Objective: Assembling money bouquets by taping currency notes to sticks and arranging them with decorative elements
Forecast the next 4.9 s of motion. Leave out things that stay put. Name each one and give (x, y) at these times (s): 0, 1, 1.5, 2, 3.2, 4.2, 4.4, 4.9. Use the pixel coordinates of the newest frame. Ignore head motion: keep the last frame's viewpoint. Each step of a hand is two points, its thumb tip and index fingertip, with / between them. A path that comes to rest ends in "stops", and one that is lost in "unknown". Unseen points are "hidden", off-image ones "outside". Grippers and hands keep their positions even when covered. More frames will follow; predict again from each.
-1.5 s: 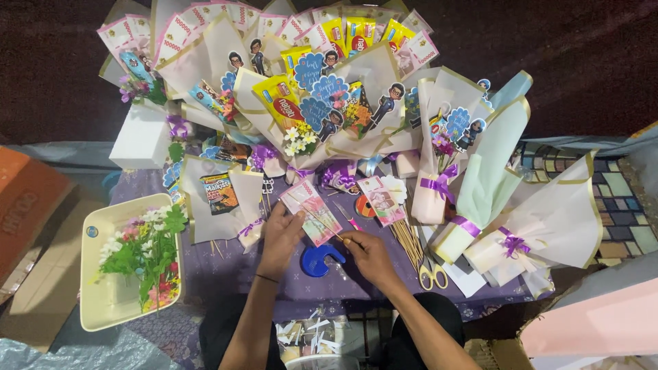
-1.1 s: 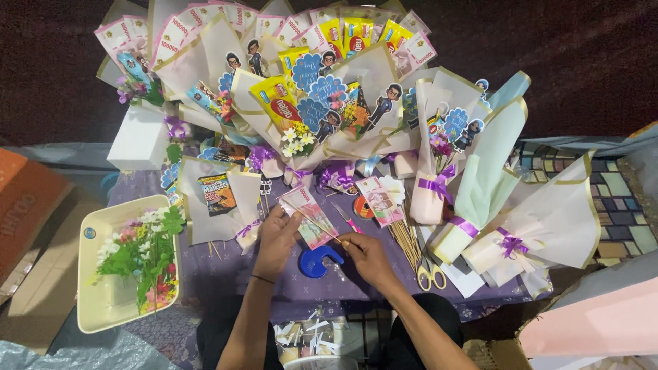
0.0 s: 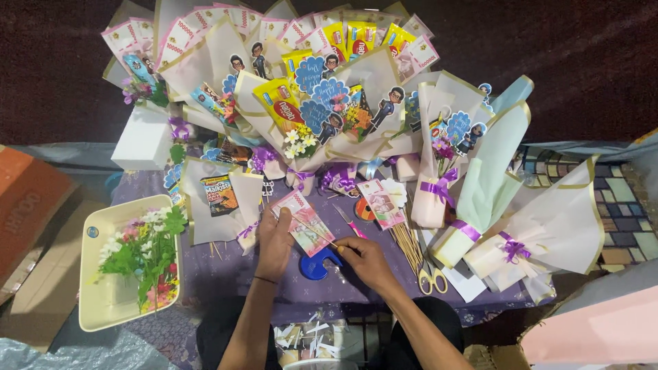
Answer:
pink banknote in clear sleeve: (302, 222) (302, 226) (310, 228) (315, 222) (316, 227) (319, 221) (317, 222) (313, 221)
thin wooden stick: (323, 236) (323, 239) (328, 243) (330, 240) (344, 244) (343, 241) stops
left hand: (284, 209)/(286, 203) (281, 211)/(284, 205) (293, 215)/(296, 214) (313, 225)/(313, 219) (314, 227)/(312, 222) (318, 227)/(316, 219) (318, 224)/(314, 216) (316, 222)/(310, 213)
right hand: (340, 251)/(333, 248) (336, 250)/(334, 245) (334, 255)/(330, 251) (335, 254)/(333, 250) (335, 273)/(335, 267) (354, 282)/(344, 272) (345, 274)/(348, 262) (344, 272)/(346, 254)

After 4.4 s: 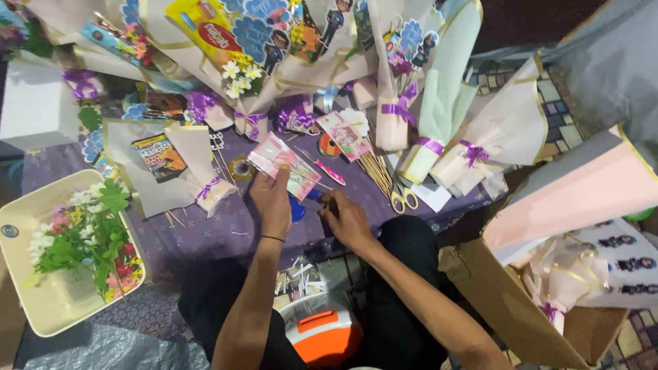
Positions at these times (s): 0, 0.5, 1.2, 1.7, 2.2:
thin wooden stick: (313, 182) (312, 182) (315, 183) (317, 188) (325, 188)
right hand: (324, 214)/(325, 201) (323, 212)/(321, 194) (324, 220)/(324, 219) (326, 226)/(319, 221) (314, 228)/(310, 223)

